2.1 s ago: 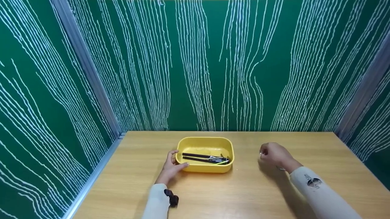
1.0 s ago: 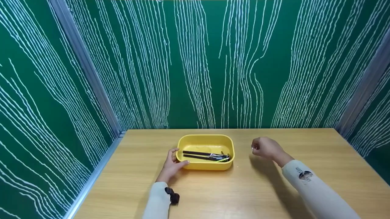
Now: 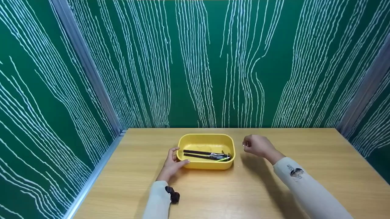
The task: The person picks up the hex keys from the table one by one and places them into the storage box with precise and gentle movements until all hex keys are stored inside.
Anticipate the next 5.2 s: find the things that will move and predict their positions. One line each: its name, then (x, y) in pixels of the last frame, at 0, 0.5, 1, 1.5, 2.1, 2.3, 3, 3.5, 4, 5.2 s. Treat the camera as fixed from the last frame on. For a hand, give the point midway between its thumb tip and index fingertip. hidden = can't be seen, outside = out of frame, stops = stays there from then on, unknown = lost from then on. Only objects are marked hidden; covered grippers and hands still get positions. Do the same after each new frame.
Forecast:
small silver hex key: (244, 145) (238, 144) (232, 144) (227, 145) (220, 147) (218, 147) (212, 152) (213, 154) (213, 154) hidden
right hand: (252, 146) (247, 145) (240, 144) (235, 144) (228, 146) (226, 146) (221, 151) stops

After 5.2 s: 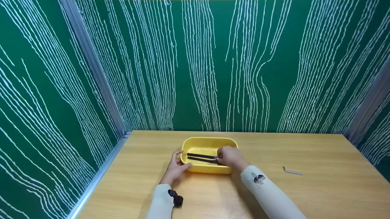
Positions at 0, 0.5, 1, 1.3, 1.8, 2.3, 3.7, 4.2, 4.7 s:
right hand: (227, 157) (227, 157) (227, 157) (227, 157) (227, 152) (234, 148) (265, 145) (278, 151) (287, 156)

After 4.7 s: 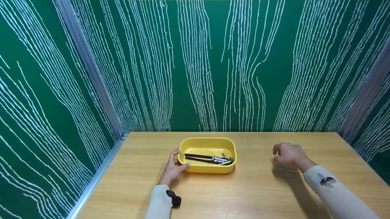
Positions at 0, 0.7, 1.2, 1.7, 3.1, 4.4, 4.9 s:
silver L-shaped hex key: (289, 170) (289, 170) (283, 168) (283, 168) (275, 158) (249, 149) (237, 147)
right hand: (283, 154) (290, 167) (294, 170) (293, 170) (283, 160) (259, 149) (248, 148)

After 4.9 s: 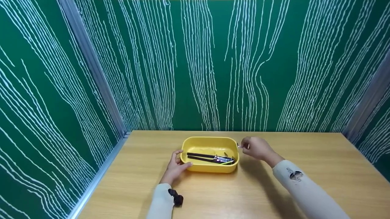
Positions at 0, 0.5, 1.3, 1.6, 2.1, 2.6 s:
silver L-shaped hex key: (240, 147) (231, 148) (221, 152) (218, 154) (217, 156) (218, 158)
right hand: (250, 147) (240, 148) (231, 152) (229, 154) stops

